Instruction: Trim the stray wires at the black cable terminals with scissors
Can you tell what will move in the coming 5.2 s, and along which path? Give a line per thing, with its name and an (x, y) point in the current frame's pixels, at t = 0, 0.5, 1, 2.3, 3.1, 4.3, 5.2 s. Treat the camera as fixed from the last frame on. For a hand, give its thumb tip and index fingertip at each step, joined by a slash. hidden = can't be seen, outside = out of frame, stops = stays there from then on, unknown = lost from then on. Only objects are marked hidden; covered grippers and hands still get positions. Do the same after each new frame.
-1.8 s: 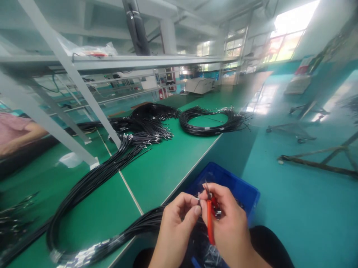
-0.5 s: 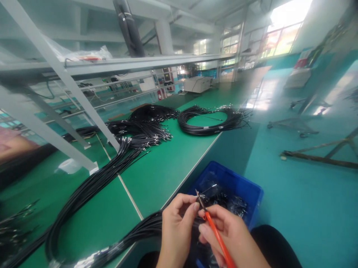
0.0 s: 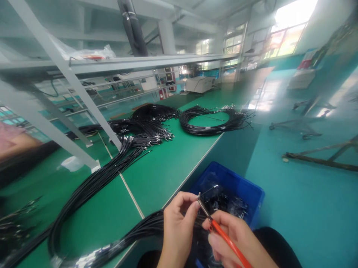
red-handled scissors: (219, 231) (218, 228) (224, 213) (224, 211) (220, 219) (227, 230) (250, 222)
single black cable: (199, 199) (200, 200) (205, 204) (202, 208) (204, 208) (195, 207) (206, 206)
left hand: (199, 203)/(199, 202) (200, 202)/(201, 203) (206, 208)/(209, 213) (204, 210)/(200, 215) (206, 211)/(202, 218) (194, 207)/(193, 212) (205, 209)/(208, 213)
right hand: (203, 236)/(205, 230) (202, 233)/(206, 230) (206, 202)/(215, 190) (207, 203)/(213, 189) (208, 203)/(212, 194) (213, 235)/(205, 229) (240, 217)/(229, 201)

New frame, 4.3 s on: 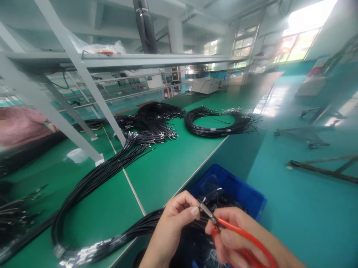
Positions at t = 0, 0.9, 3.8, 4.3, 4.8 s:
red-handled scissors: (232, 234) (258, 229) hidden hidden (213, 221)
bundle of black cables with white labels: (58, 238) (58, 238) (117, 206) (89, 218) (57, 240)
single black cable: (200, 208) (211, 208) hidden hidden hidden
left hand: (199, 208)/(197, 213) (209, 211)/(212, 215) (118, 179)/(119, 167) (148, 201)/(144, 185) (99, 256)/(118, 239)
right hand: (217, 238)/(209, 232) (248, 222)/(235, 205) unknown

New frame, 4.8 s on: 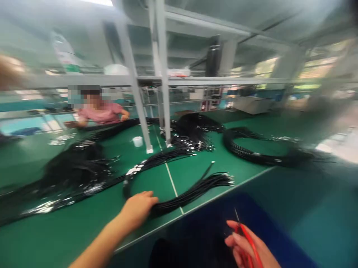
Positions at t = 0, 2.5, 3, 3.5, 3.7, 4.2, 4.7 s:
red-handled scissors: (247, 238) hidden (238, 205) (212, 200) (204, 203) (212, 205) (212, 203)
left hand: (151, 210)/(162, 207) (182, 184)/(182, 183) (181, 186)/(181, 187) (172, 184)/(172, 185) (176, 194)/(176, 193) (194, 196)/(193, 194) (196, 194)/(199, 197)

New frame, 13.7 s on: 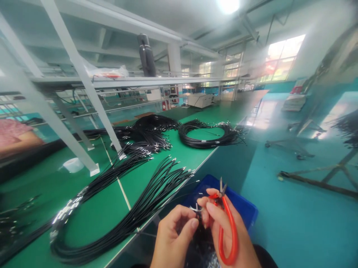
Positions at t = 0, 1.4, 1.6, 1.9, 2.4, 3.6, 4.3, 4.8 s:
red-handled scissors: (224, 217) hidden (206, 229) (208, 229) (214, 235) (233, 230) (251, 216) (210, 227)
single black cable: (198, 212) (190, 205) (195, 207) (197, 206) (197, 204) (202, 206) hidden hidden
single black cable: hidden hidden hidden hidden hidden hidden (196, 191) (208, 211)
left hand: (198, 219)/(198, 224) (192, 208)/(193, 207) (197, 210)/(198, 213) (199, 211)/(201, 212) (198, 208)/(200, 209) (202, 213)/(207, 215) (175, 201)/(178, 196) (206, 214)/(213, 216)

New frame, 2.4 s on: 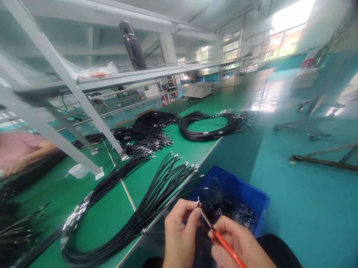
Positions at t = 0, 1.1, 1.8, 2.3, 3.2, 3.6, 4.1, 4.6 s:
red-handled scissors: (219, 238) (241, 231) (260, 217) (217, 226) (232, 219) (230, 223) (227, 221) (222, 219)
single black cable: hidden hidden (199, 188) (212, 211) (213, 217) (210, 219) (203, 211) (202, 213)
left hand: (200, 209)/(203, 210) (205, 214)/(211, 216) (177, 201)/(180, 195) (209, 218)/(216, 219) (215, 223)/(216, 225) (208, 215)/(209, 223) (197, 214)/(203, 208) (202, 220)/(205, 223)
right hand: (205, 248)/(213, 243) (226, 228)/(229, 222) (240, 202)/(242, 190) (207, 207)/(212, 209) (216, 207)/(221, 199) (214, 212)/(217, 202) (213, 208)/(215, 200) (209, 206)/(211, 197)

